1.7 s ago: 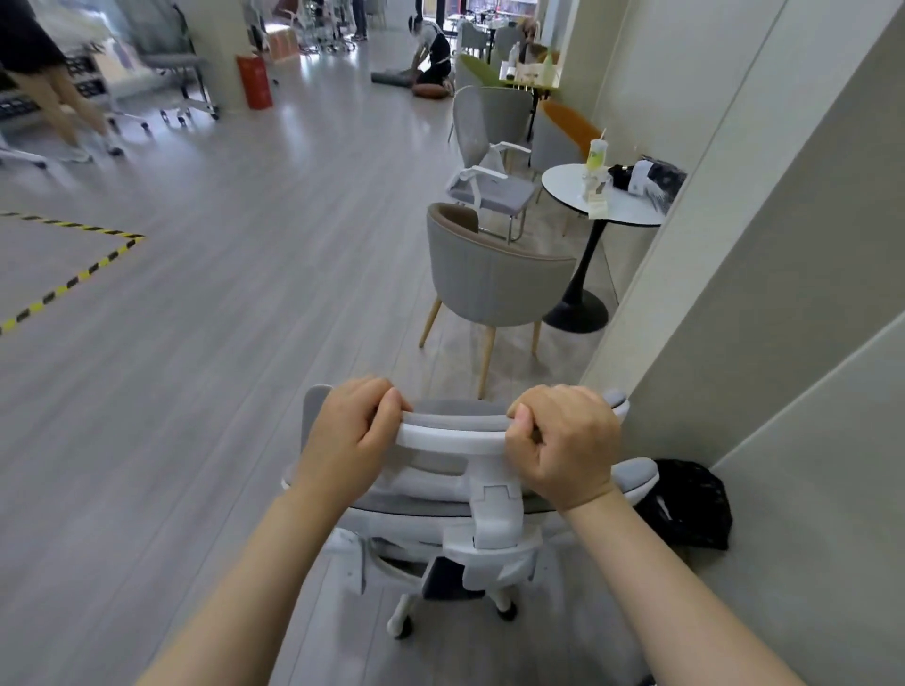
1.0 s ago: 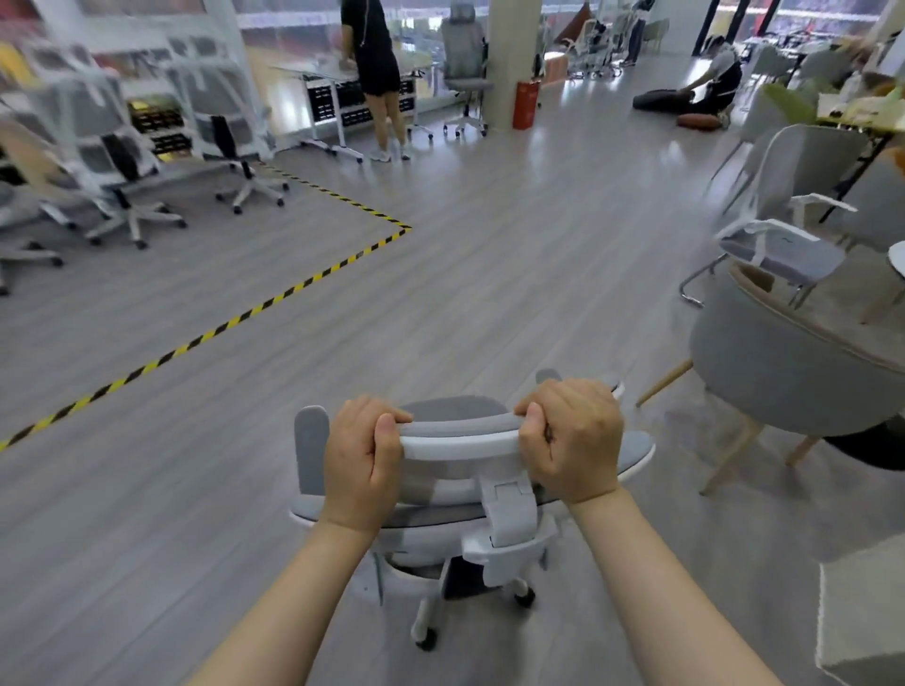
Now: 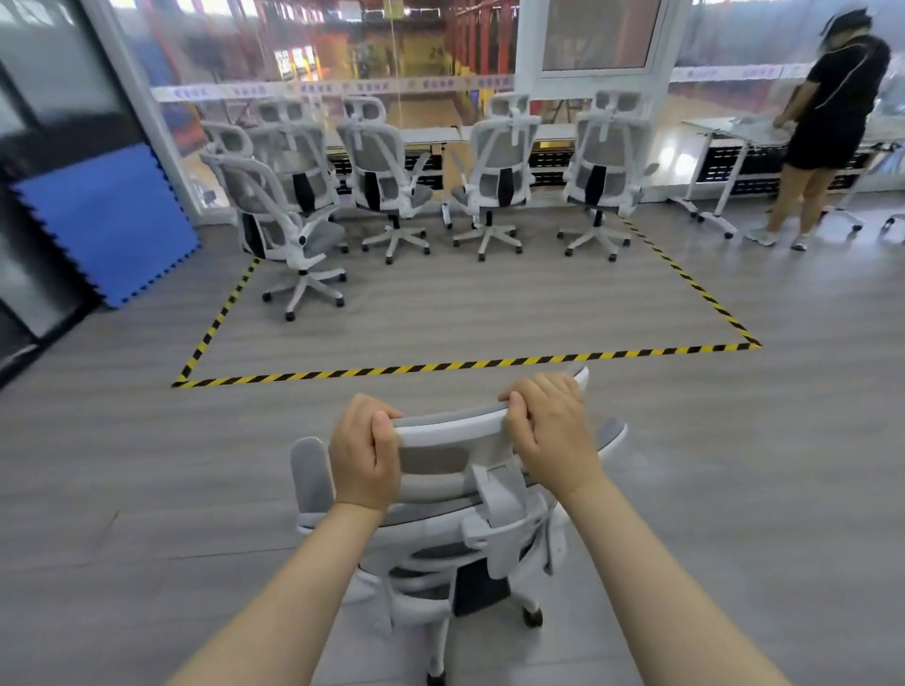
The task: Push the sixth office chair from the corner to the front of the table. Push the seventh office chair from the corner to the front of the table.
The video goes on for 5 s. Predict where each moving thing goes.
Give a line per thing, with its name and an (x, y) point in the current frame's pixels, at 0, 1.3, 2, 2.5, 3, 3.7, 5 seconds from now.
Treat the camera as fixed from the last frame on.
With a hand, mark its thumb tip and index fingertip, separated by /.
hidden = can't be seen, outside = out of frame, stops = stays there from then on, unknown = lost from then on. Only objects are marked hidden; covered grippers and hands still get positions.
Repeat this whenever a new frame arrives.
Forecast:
white office chair with grey mesh: (455, 521) (431, 218) (418, 169) (403, 156) (398, 140) (394, 132) hidden
left hand: (374, 407)/(393, 425) (380, 181)/(389, 188) (384, 143)/(390, 151) (372, 128)/(377, 135) (362, 116)/(368, 121) (361, 131)/(359, 126) (309, 254)/(296, 256)
right hand: (520, 393)/(511, 408) (440, 181)/(445, 183) (429, 145)/(432, 148) (412, 131)/(414, 132) (397, 116)/(397, 118) (388, 120)/(385, 116) (279, 232)/(270, 236)

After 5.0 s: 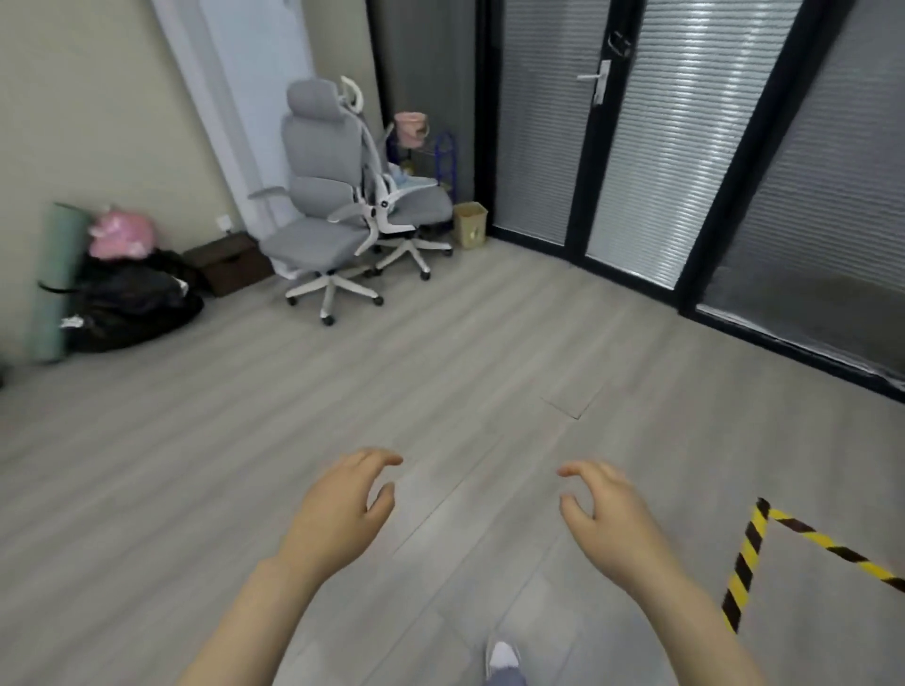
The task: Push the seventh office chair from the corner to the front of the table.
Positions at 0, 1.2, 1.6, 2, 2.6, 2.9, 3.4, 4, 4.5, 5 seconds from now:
white office chair with grey mesh: (320, 212) (320, 212) (320, 212) (320, 212) (320, 212) (320, 212) (332, 215) (325, 233) (303, 263) (291, 309)
left hand: (389, 482)/(400, 458) (365, 196)/(367, 198) (380, 165)/(382, 166) (382, 133)/(383, 139) (351, 107)/(352, 104) (343, 97)/(336, 90) (338, 93)/(326, 82) (327, 101)/(317, 92) (312, 119)/(305, 116) (293, 126)/(291, 141)
right hand: (564, 496)/(557, 473) (435, 196)/(431, 193) (441, 167)/(439, 164) (426, 135)/(424, 134) (388, 108)/(386, 107) (368, 95)/(365, 94) (318, 77)/(313, 76) (295, 89)/(285, 86) (283, 101)/(286, 113) (267, 126)/(274, 136)

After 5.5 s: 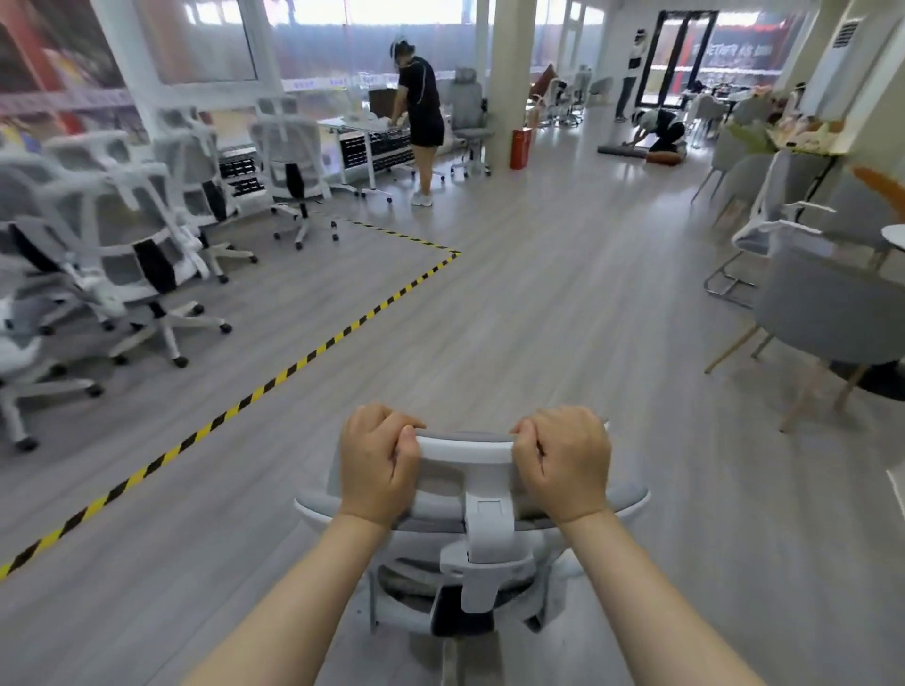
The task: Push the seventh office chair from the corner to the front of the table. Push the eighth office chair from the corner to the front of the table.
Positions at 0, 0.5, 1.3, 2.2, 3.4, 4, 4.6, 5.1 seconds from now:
white office chair with grey mesh: (467, 540) (409, 424) (361, 290) (322, 208) (280, 152) (264, 133) (263, 114) (246, 129)
left hand: (401, 421)/(418, 436) (346, 297)/(357, 312) (313, 196)/(319, 207) (288, 146)/(292, 155) (255, 121)/(257, 126) (233, 115)/(236, 119) (237, 134)/(230, 132) (255, 164)/(248, 167)
right hand: (532, 417)/(531, 448) (433, 282)/(435, 303) (366, 187)/(370, 202) (324, 140)/(327, 150) (279, 115)/(280, 122) (257, 109)/(257, 116) (247, 119)/(240, 119) (239, 151)/(234, 152)

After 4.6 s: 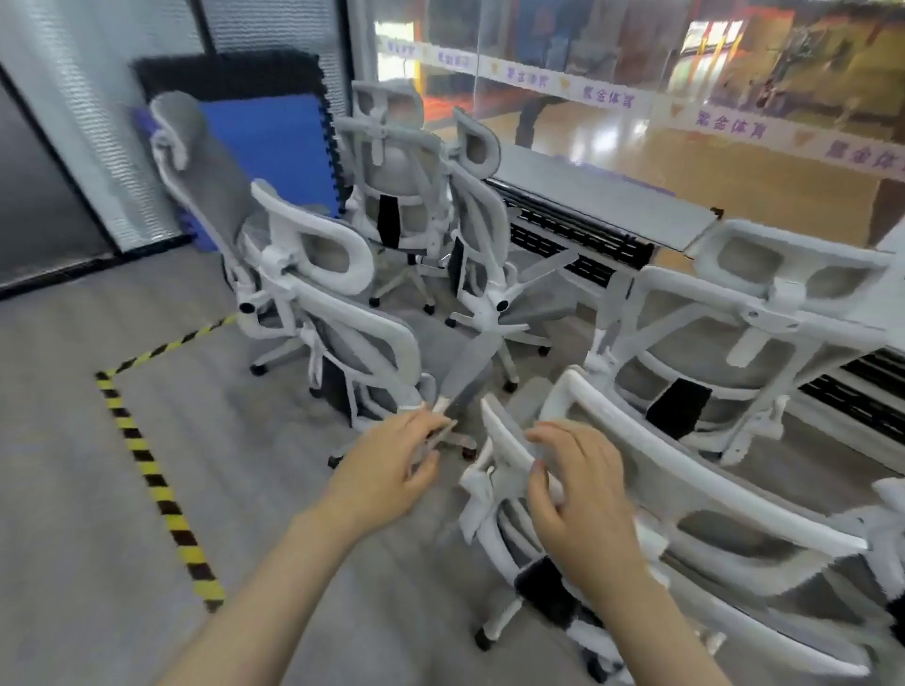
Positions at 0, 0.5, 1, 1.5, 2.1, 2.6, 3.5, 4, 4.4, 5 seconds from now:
white office chair with grey mesh: (636, 552) (487, 508) stops
left hand: (436, 452)/(450, 423) outside outside outside unknown
right hand: (537, 470)/(522, 440) (107, 517)/(97, 497) outside outside outside outside unknown

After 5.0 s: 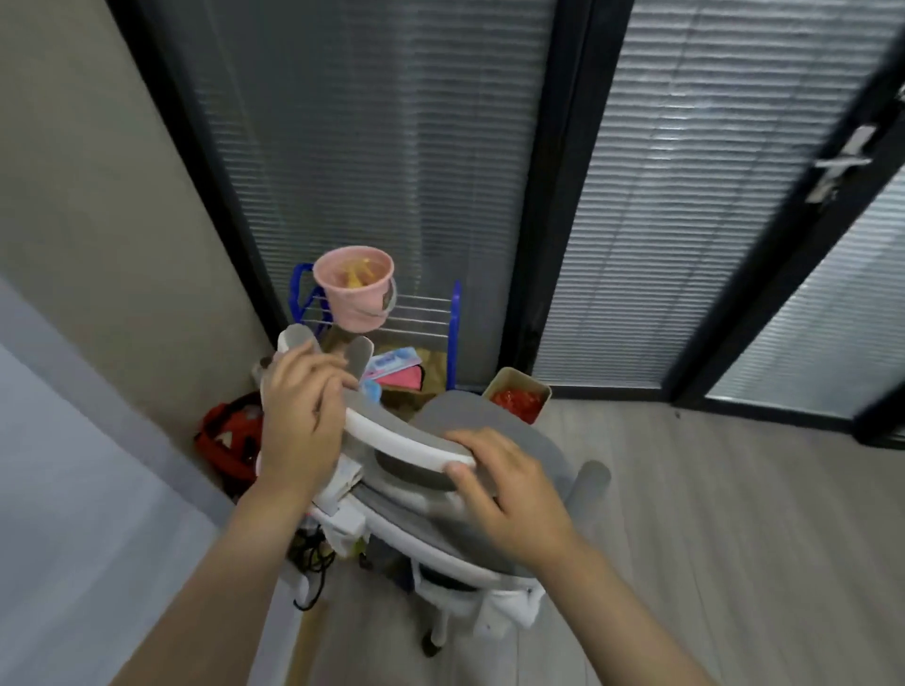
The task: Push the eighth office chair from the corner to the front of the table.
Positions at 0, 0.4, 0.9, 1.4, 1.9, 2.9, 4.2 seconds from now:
white office chair with grey mesh: (438, 502) (477, 526) (625, 654) outside outside hidden hidden
left hand: (329, 376)/(357, 385) (433, 469)/(455, 480) outside outside unknown
right hand: (450, 459)/(440, 436) (610, 524)/(585, 545) outside unknown

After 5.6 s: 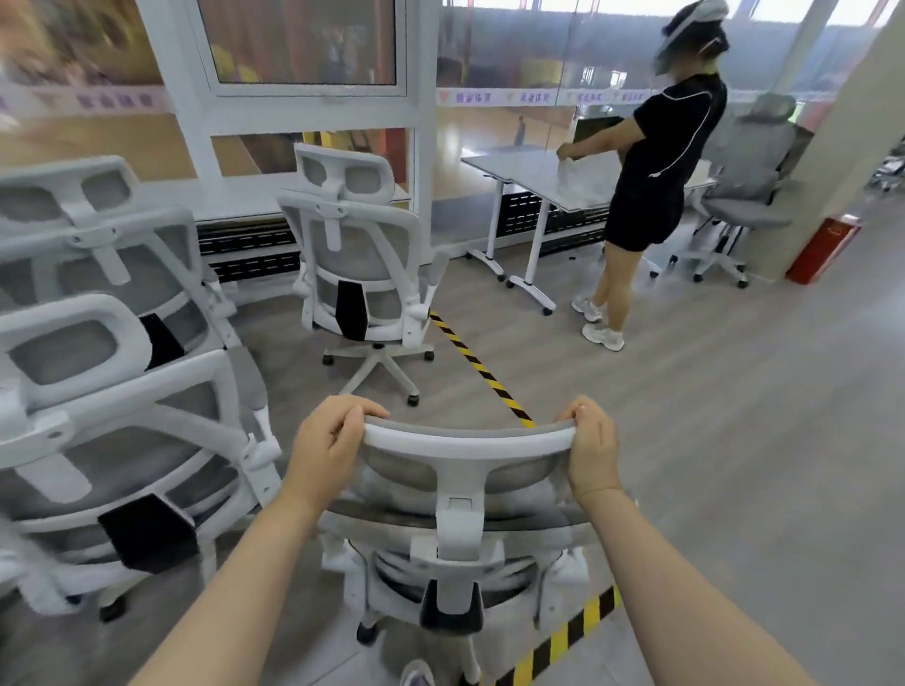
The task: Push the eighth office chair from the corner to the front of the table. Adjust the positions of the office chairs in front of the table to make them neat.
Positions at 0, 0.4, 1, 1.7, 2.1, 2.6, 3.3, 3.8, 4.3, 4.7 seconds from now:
white office chair with grey mesh: (455, 537) (463, 459) (452, 386) (431, 364) (425, 359) (426, 359) (428, 358) (428, 352) (400, 349) (400, 349)
left hand: (357, 405)/(387, 416) (401, 318)/(417, 335) (401, 260)/(415, 272) (392, 232)/(401, 245) (379, 229)/(391, 240) (382, 231)/(398, 236) (389, 231)/(402, 240) (408, 214)/(415, 221) (524, 194)/(523, 198) (577, 218)/(577, 218)
right hand: (575, 411)/(572, 434) (557, 303)/(550, 322) (518, 231)/(512, 246) (491, 215)/(489, 224) (487, 214)/(483, 222) (489, 213)/(483, 224) (492, 210)/(486, 224) (489, 205)/(482, 209) (533, 215)/(526, 210) (595, 233)/(588, 228)

